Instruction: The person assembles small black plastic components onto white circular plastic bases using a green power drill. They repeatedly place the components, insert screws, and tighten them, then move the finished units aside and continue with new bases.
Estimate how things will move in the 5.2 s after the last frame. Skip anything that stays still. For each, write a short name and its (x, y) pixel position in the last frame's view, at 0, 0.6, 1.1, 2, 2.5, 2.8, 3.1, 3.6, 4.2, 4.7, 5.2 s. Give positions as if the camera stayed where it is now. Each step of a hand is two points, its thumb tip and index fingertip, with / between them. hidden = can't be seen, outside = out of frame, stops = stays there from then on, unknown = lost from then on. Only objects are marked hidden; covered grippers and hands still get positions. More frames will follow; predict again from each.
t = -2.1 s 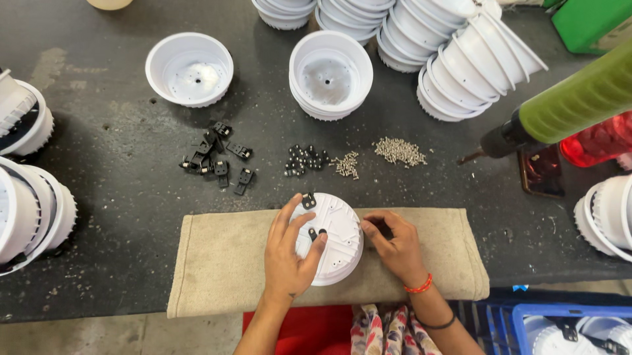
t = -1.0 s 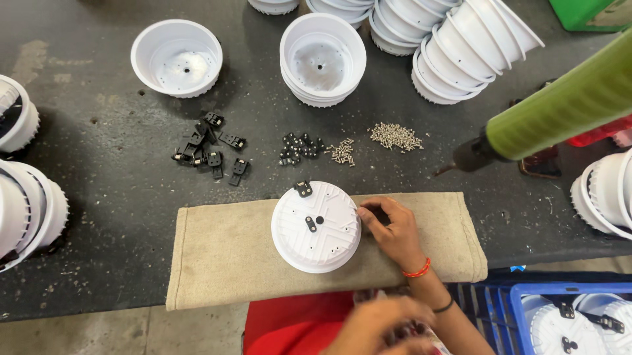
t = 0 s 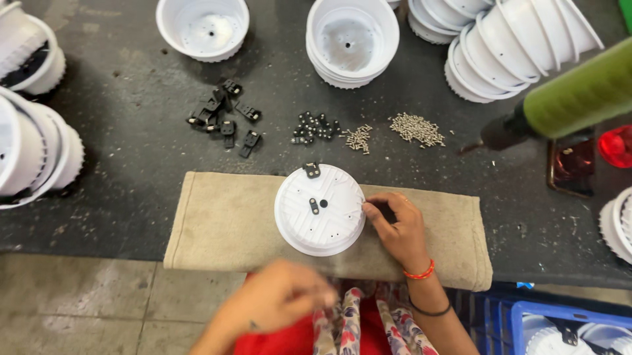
green power drill: (563, 104) (563, 104) (563, 104) (561, 107) (492, 162) (482, 168) (477, 162) (485, 164) (491, 171) (543, 174) (554, 153)
black plastic spring clip: (250, 143) (249, 139) (251, 144) (350, 219) (352, 219) (352, 218) (349, 219) (351, 216) (349, 218) (300, 207) (351, 288)
left hand: (322, 303)/(323, 300) (255, 141)/(241, 129) (265, 142)/(250, 130) (361, 225)/(354, 206) (364, 223)/(356, 205) (365, 225)/(356, 205) (366, 225)/(355, 206) (366, 224)/(356, 206) (365, 226)/(356, 207) (312, 220)/(303, 198) (351, 294)/(360, 282)
right hand: (367, 207)/(371, 201) (366, 207)/(371, 201) (379, 205)/(379, 202) (577, 75)/(580, 69) (419, 172)/(438, 147) (406, 174)/(428, 157) (388, 173)/(411, 160) (399, 177)/(424, 163) (391, 185)/(418, 171) (480, 196)/(478, 163) (357, 302)/(347, 270)

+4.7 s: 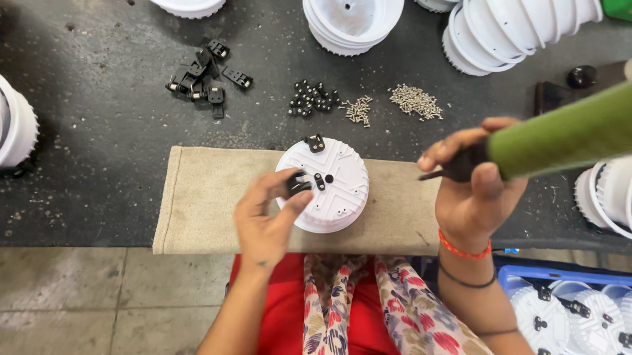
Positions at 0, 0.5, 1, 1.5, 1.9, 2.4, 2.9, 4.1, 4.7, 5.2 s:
green power drill: (543, 145) (553, 125) (563, 105) stops
black plastic spring clip: (296, 184) (350, 264) (348, 275) (331, 308) (313, 293) (315, 270) (318, 243) (336, 221) (336, 219) (342, 219)
left hand: (307, 197)/(298, 174) (349, 270)/(356, 257) (344, 285)/(347, 276) (320, 326)/(322, 310) (302, 300)/(305, 295) (286, 274)/(284, 269) (322, 252)/(314, 230) (341, 226)/(327, 192) (338, 228)/(325, 197) (343, 229)/(330, 200)
right hand: (488, 167)/(483, 134) (354, 276)/(343, 247) (344, 301)/(350, 274) (333, 327)/(337, 298) (320, 312)/(327, 288) (295, 295)/(291, 289) (319, 263)/(329, 251) (325, 265)/(346, 258) (428, 123)/(427, 119) (425, 133)/(426, 124)

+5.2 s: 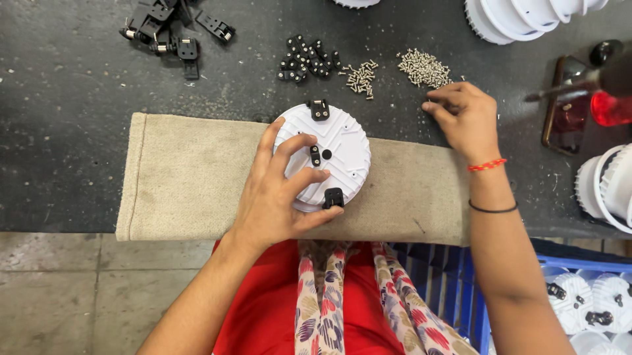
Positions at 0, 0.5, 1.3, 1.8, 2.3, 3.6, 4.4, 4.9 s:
green power drill: (610, 77) (610, 77) (610, 77) (610, 77) (610, 77) (610, 77) (610, 77) (545, 122)
black plastic spring clip: (334, 198) (334, 197) (336, 196) (334, 198) (320, 199) (334, 197) (340, 192) (341, 193)
small silver screw: (427, 100) (425, 100) (336, 195) stops
small silver screw: hidden hidden hidden hidden (453, 77) (330, 192) stops
left hand: (335, 209)/(323, 178) (336, 209)/(325, 176) (337, 207)/(326, 175) (333, 209)/(323, 176) (319, 208)/(309, 178) (335, 207)/(327, 177) (339, 203)/(328, 174) (341, 203)/(329, 176)
right hand: (428, 105)/(430, 95) (428, 100)/(428, 96) (347, 196)/(349, 187) (414, 131)/(406, 122) (446, 83)/(446, 71) (343, 195)/(343, 184) (408, 189)/(413, 170) (556, 79)/(594, 42)

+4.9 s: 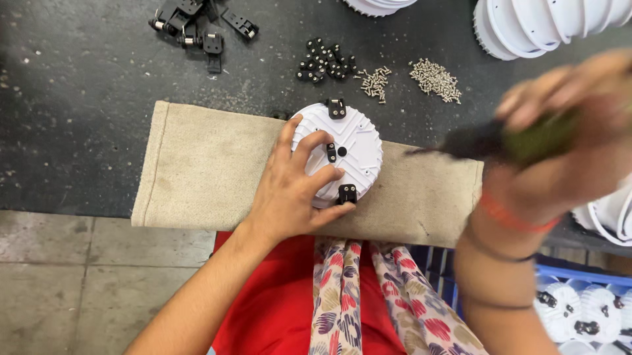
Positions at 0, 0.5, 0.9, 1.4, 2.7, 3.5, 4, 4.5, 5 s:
white round plastic base: (335, 155) (338, 152) (341, 151) (341, 150) (343, 150) (338, 150) (336, 154) outside outside
green power drill: (543, 136) (514, 186) (511, 184) (512, 183) (507, 180) (518, 156) (603, 155) hidden hidden
black plastic spring clip: (347, 194) (350, 192) (354, 191) (356, 191) (359, 189) (353, 189) (329, 177) (14, 119) hidden
left hand: (346, 204)/(336, 176) (348, 203)/(337, 176) (353, 204)/(341, 175) (356, 203)/(344, 174) (359, 199)/(346, 170) (356, 203)/(345, 155) (335, 188)/(317, 133) outside unknown
right hand: (562, 92)/(597, 61) (459, 173)/(506, 151) (453, 167)/(502, 150) (434, 167)/(477, 150) (443, 163)/(490, 145) (454, 161)/(478, 134) (593, 203)/(550, 146) (478, 147)/(453, 139) (464, 144)/(443, 140)

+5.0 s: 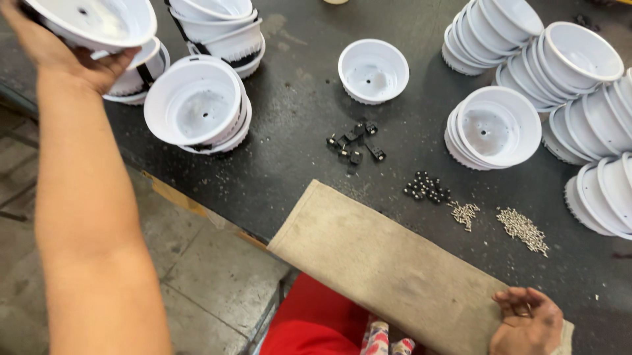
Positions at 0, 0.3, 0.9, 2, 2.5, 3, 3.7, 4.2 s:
white round plastic base: (89, 20) (99, 31) (243, 6) (243, 6) hidden hidden hidden hidden
black plastic spring clip: (30, 14) (58, 20) hidden hidden hidden hidden hidden hidden
white round plastic base: (499, 125) (499, 125) (499, 125) (499, 125) (499, 125) (483, 121) (470, 122) (377, 254)
left hand: outside outside/(110, 6) (272, 232)/(302, 182) outside outside (469, 166)/(466, 150) (439, 118)/(443, 107) (336, 269)/(344, 248)
right hand: (555, 308)/(529, 296) (555, 308)/(528, 297) (511, 303)/(494, 293) (500, 303)/(479, 289) (500, 303)/(479, 288) (487, 291)/(468, 279) (512, 300)/(490, 284) (574, 319)/(546, 300)

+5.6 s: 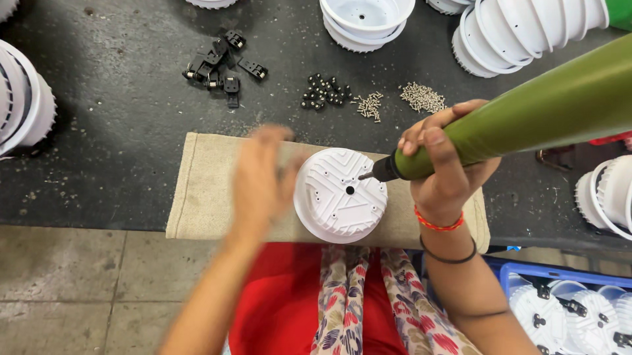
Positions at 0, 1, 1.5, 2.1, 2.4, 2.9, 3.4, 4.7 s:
green power drill: (504, 123) (498, 143) (491, 133) (522, 170) (522, 161) (510, 158) (509, 139) (489, 133)
black plastic spring clip: (232, 91) (267, 112) (264, 107) (229, 89) stops
small black plastic clamp: hidden hidden hidden (301, 104) (305, 114) (343, 181) (346, 170) (349, 180)
left hand: (305, 156)/(285, 129) (281, 121)/(275, 103) (273, 114)/(267, 94) (302, 111)/(296, 105) (309, 123)/(305, 118) (336, 194)/(342, 181) (344, 174)/(337, 176) (339, 189)/(336, 191)
right hand: (435, 129)/(457, 112) (424, 140)/(454, 124) (409, 143)/(437, 126) (456, 168)/(484, 149) (440, 166)/(469, 148) (435, 157)/(462, 141) (444, 139)/(467, 127) (406, 135)/(435, 123)

